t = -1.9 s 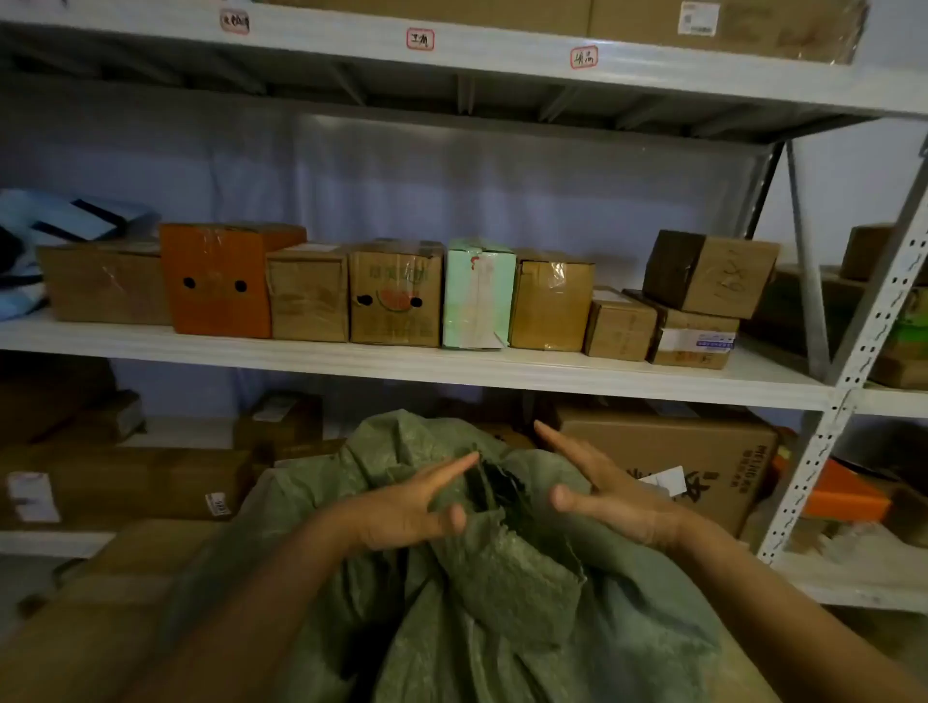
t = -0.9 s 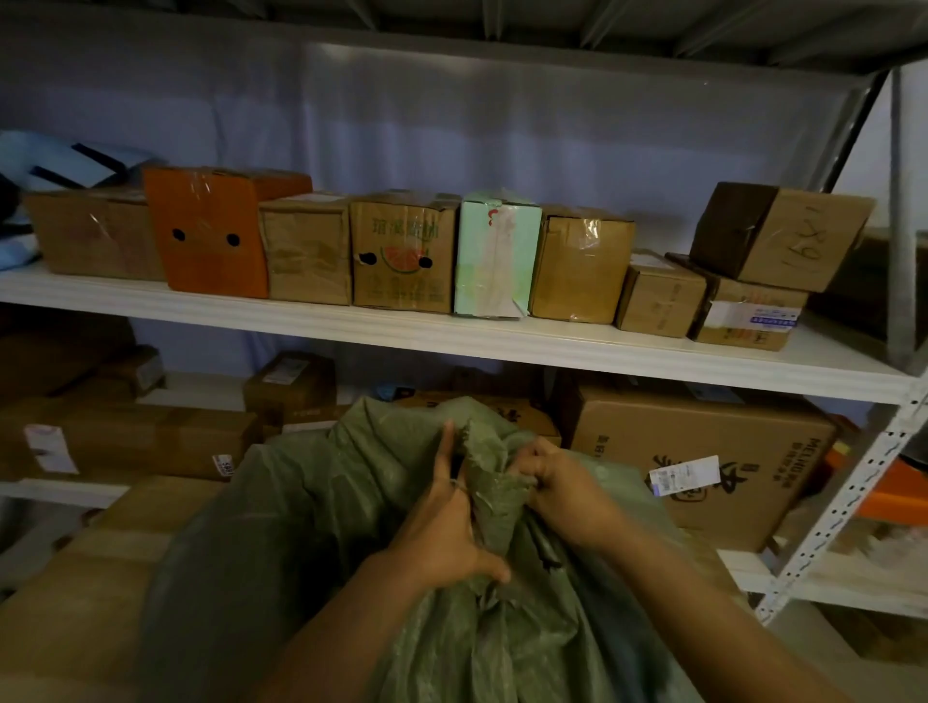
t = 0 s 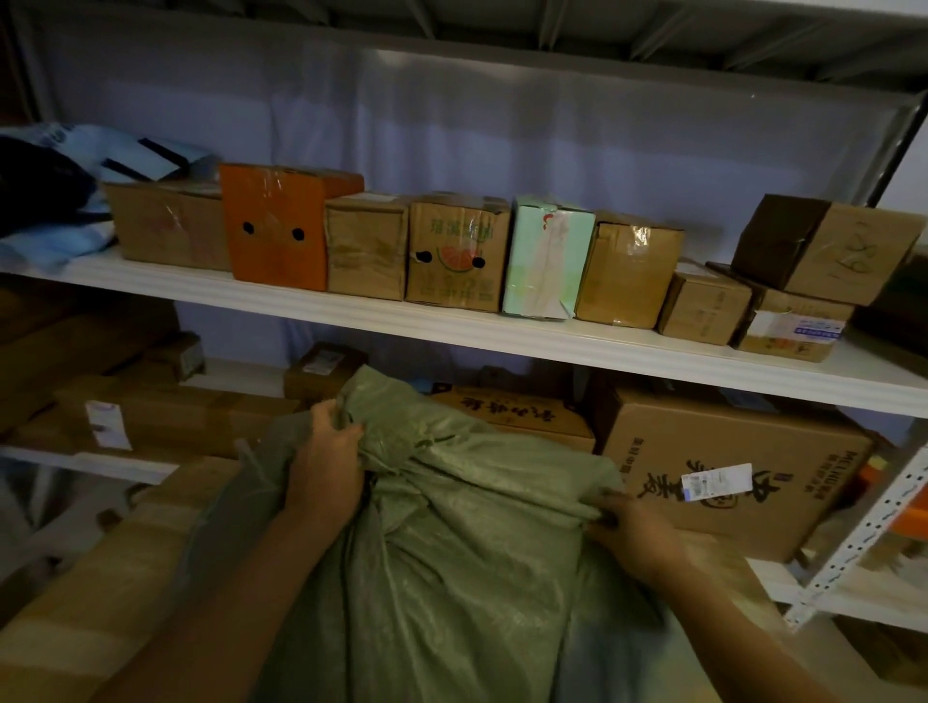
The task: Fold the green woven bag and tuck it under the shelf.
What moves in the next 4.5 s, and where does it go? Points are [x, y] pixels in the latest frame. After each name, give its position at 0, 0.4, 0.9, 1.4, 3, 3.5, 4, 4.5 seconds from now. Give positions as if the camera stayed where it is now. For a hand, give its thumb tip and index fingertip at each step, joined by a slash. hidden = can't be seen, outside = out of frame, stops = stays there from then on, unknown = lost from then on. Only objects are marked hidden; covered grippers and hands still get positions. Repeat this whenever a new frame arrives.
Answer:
green woven bag: [442, 551] [477, 544] [588, 510] [525, 537] [545, 508] [495, 554] [511, 552] [456, 610]
left hand: [356, 435]/[349, 417] [416, 445]/[431, 437] [394, 387]/[396, 377] [454, 623]/[406, 454] [297, 552]/[268, 517] [438, 500]/[385, 362] [405, 505]/[388, 442] [386, 480]/[341, 450]
right hand: [583, 526]/[580, 496] [698, 430]/[680, 428] [701, 240]/[684, 242] [563, 295]/[554, 305] [344, 413]/[347, 408] unknown

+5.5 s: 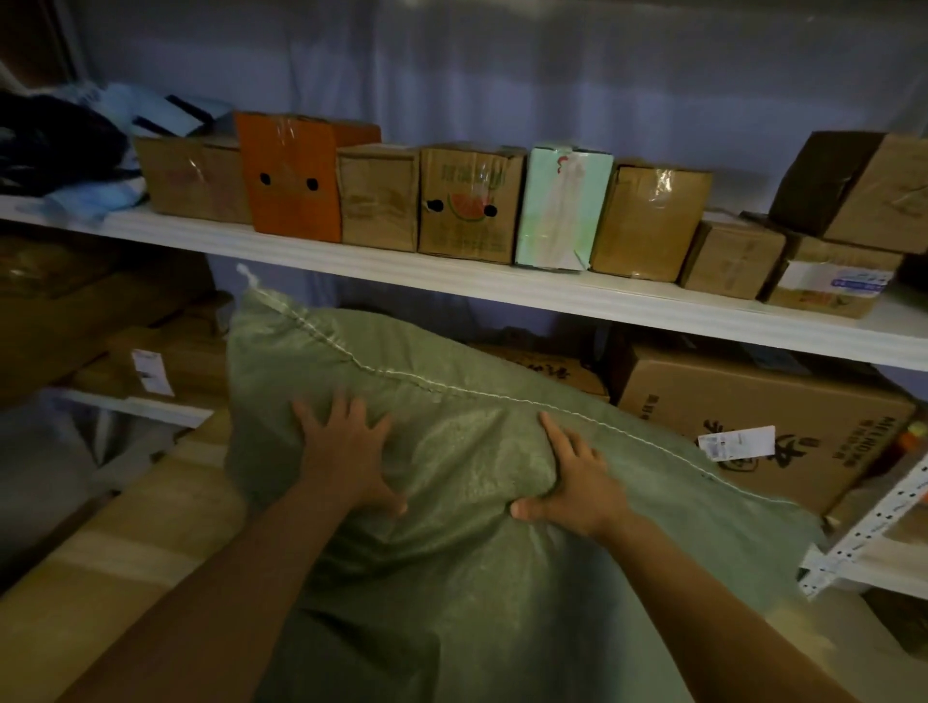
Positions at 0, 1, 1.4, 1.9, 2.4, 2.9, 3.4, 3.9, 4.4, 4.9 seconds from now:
green woven bag: [478, 515] [359, 470] [360, 481] [329, 440] [356, 400] [385, 364] [388, 373] [431, 432] [462, 419] [469, 388]
left hand: [407, 502]/[393, 407] [248, 365]/[226, 318] [266, 356]/[259, 355] [262, 285]/[251, 281] [280, 205]/[284, 215] [306, 113]/[316, 128] [320, 152]/[328, 161] [464, 306]/[449, 240] [430, 197]/[413, 226] [425, 152]/[405, 147]
right hand: [508, 511]/[543, 408] [350, 378]/[372, 353] [383, 400]/[391, 395] [392, 320]/[401, 326] [436, 225]/[434, 231] [475, 153]/[471, 154] [465, 198]/[458, 191] [429, 264]/[440, 280] [527, 253]/[523, 268] [513, 163]/[509, 172]

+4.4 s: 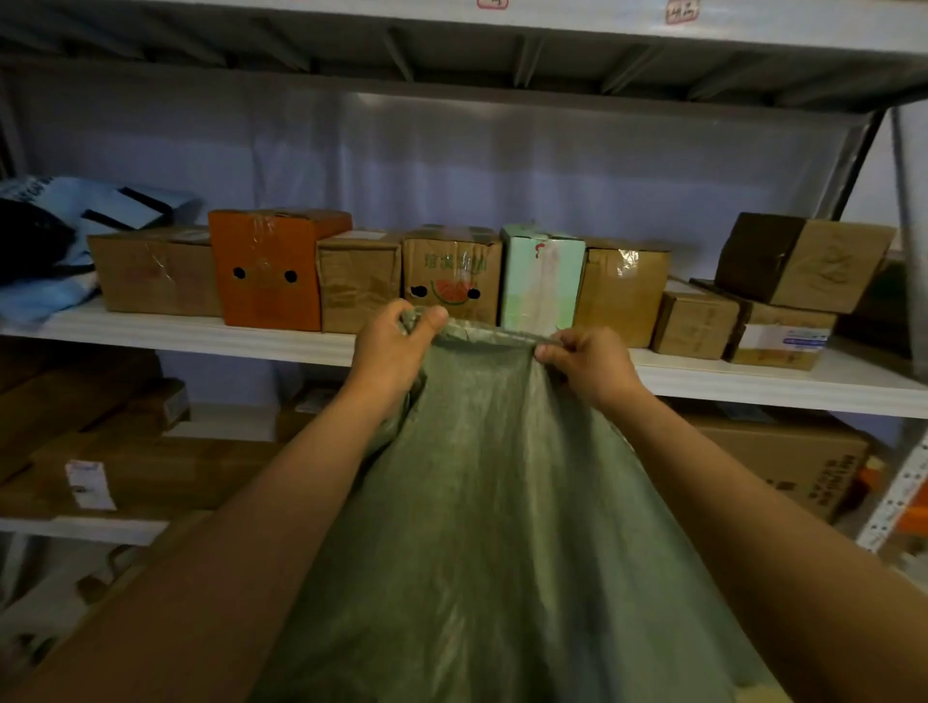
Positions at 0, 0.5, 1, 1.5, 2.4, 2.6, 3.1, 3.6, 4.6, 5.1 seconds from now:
green woven bag: [493, 529] [495, 493] [475, 489] [458, 509] [513, 537] [514, 556] [494, 526] [496, 545] [530, 545] [522, 531]
left hand: [440, 301]/[426, 331] [436, 262]/[410, 254] [421, 255]/[400, 251] [378, 290]/[369, 272] [460, 352]/[477, 341] [516, 380]/[484, 373] [500, 359]/[451, 340] [561, 383]/[541, 351] [506, 363]/[505, 367] [507, 333]/[504, 326]
right hand: [535, 346]/[532, 361] [518, 266]/[513, 273] [510, 259]/[510, 266] [477, 342]/[484, 354] [606, 336]/[604, 358] [567, 330]/[563, 351] [571, 295]/[570, 318] [492, 322]/[506, 339] [587, 340]/[573, 348] [572, 291]/[557, 296]

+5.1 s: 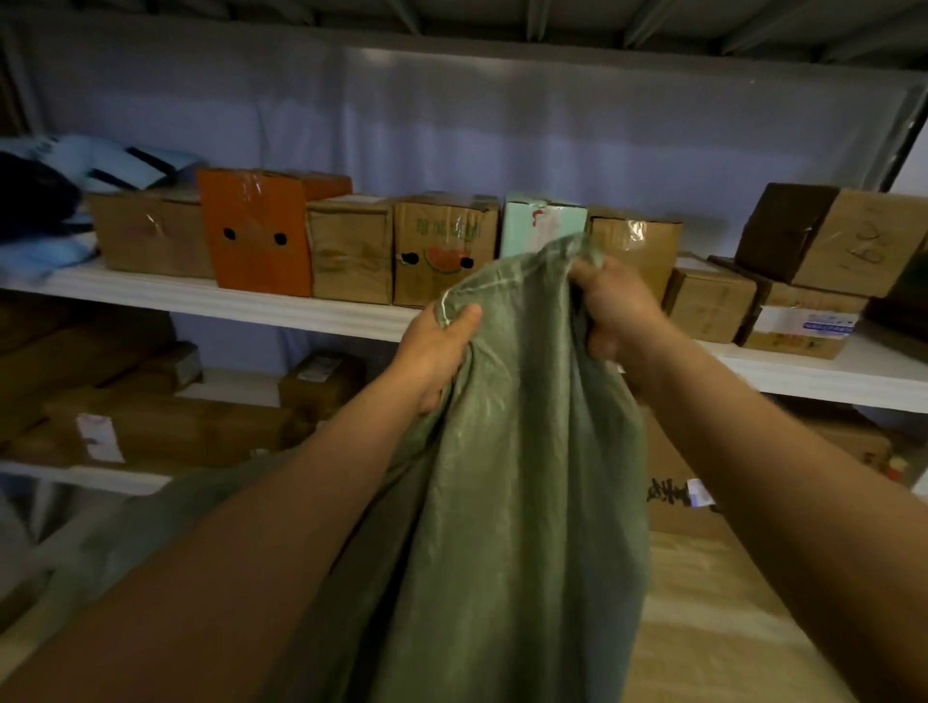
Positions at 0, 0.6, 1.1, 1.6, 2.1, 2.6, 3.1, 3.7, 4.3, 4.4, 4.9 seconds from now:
green woven bag: [486, 507] [485, 504] [472, 514] [442, 533] [453, 514] [476, 479] [476, 454] [501, 481] [467, 502] [476, 496] [461, 488]
left hand: [481, 301]/[482, 294] [533, 333]/[512, 304] [526, 288]/[540, 308] [426, 495]/[389, 389] [396, 586]/[354, 475] [414, 526]/[410, 488] [489, 310]/[413, 260] [529, 354]/[502, 330] [494, 323]/[447, 351] [482, 317]/[381, 309] [493, 339]/[420, 270]
right hand: [555, 257]/[540, 263] [512, 279]/[504, 292] [435, 377]/[474, 308] [484, 335]/[501, 317] [508, 286]/[524, 260] [514, 245]/[533, 218] [516, 210]/[538, 186] [483, 248]/[486, 244] [450, 424]/[494, 359] [466, 394]/[475, 351] [479, 301]/[487, 278]

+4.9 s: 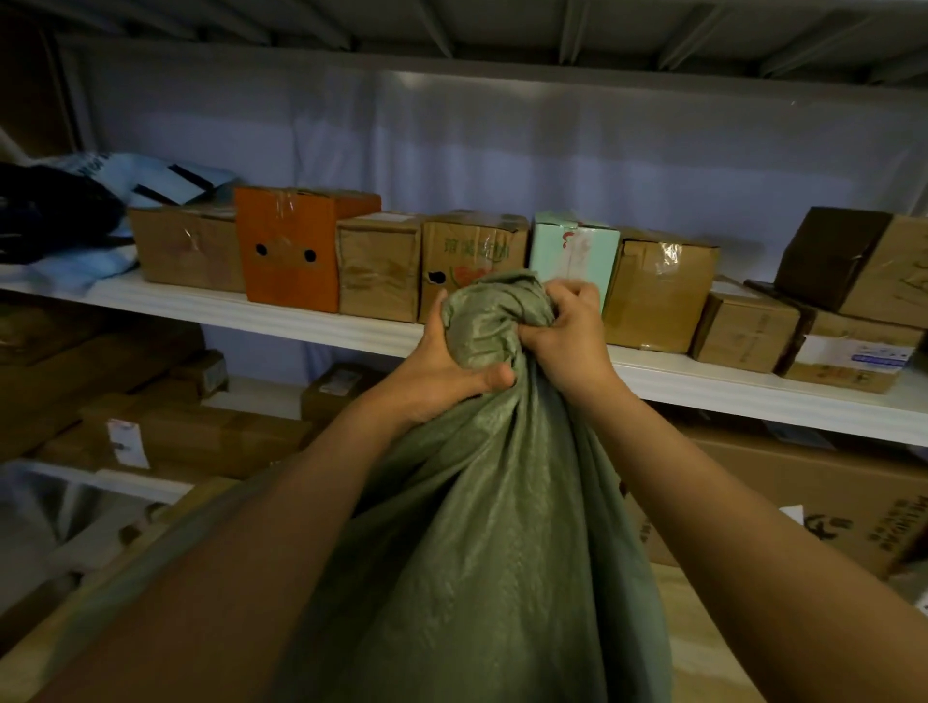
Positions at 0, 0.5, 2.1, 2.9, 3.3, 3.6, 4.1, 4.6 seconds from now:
green woven bag: [486, 522] [477, 524] [412, 542] [412, 434] [401, 366] [386, 356] [384, 365] [381, 455]
left hand: [526, 369]/[450, 292] [492, 368]/[461, 317] [396, 350]/[419, 357] [475, 456]/[352, 351] [393, 393]/[331, 348] [324, 358]/[303, 319] [315, 363]/[305, 369] [401, 402]/[392, 272]
right hand: [509, 325]/[519, 302] [486, 319]/[500, 295] [370, 432]/[417, 350] [384, 277]/[446, 241] [394, 235]/[417, 224] [400, 231]/[410, 232] [421, 244]/[403, 258] [420, 400]/[415, 402]

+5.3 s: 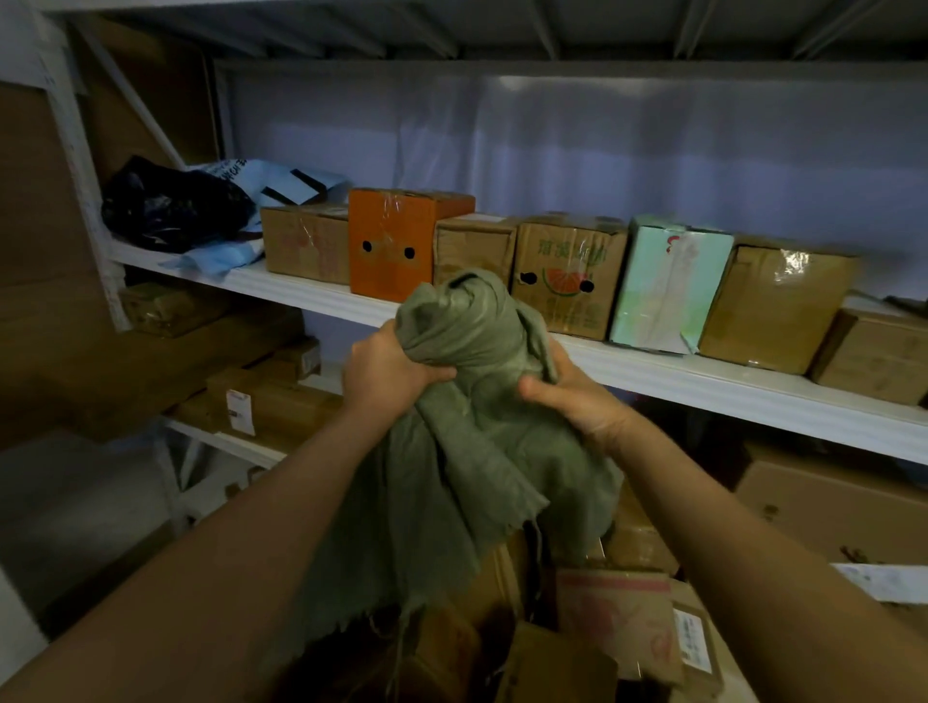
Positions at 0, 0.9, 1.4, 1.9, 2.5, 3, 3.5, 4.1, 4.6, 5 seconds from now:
green woven bag: [464, 435] [507, 377] [547, 288] [562, 289] [554, 314] [512, 337] [383, 312] [296, 292] [293, 313] [314, 341]
left hand: [458, 362]/[414, 326] [543, 408]/[467, 347] [535, 411]/[516, 381] [478, 376]/[461, 383] [446, 267]/[524, 308] [445, 325]/[419, 337] [366, 370]/[338, 305] [294, 339]/[269, 320] [283, 341]/[276, 332] [313, 369]/[287, 357]
right hand: [511, 385]/[514, 327] [504, 346]/[568, 314] [526, 272]/[528, 270] [555, 266]/[520, 271] [555, 296]/[509, 310] [484, 354]/[523, 337] [356, 337]/[367, 330] [291, 448]/[334, 403] [287, 463]/[298, 475] [391, 398]/[383, 413]

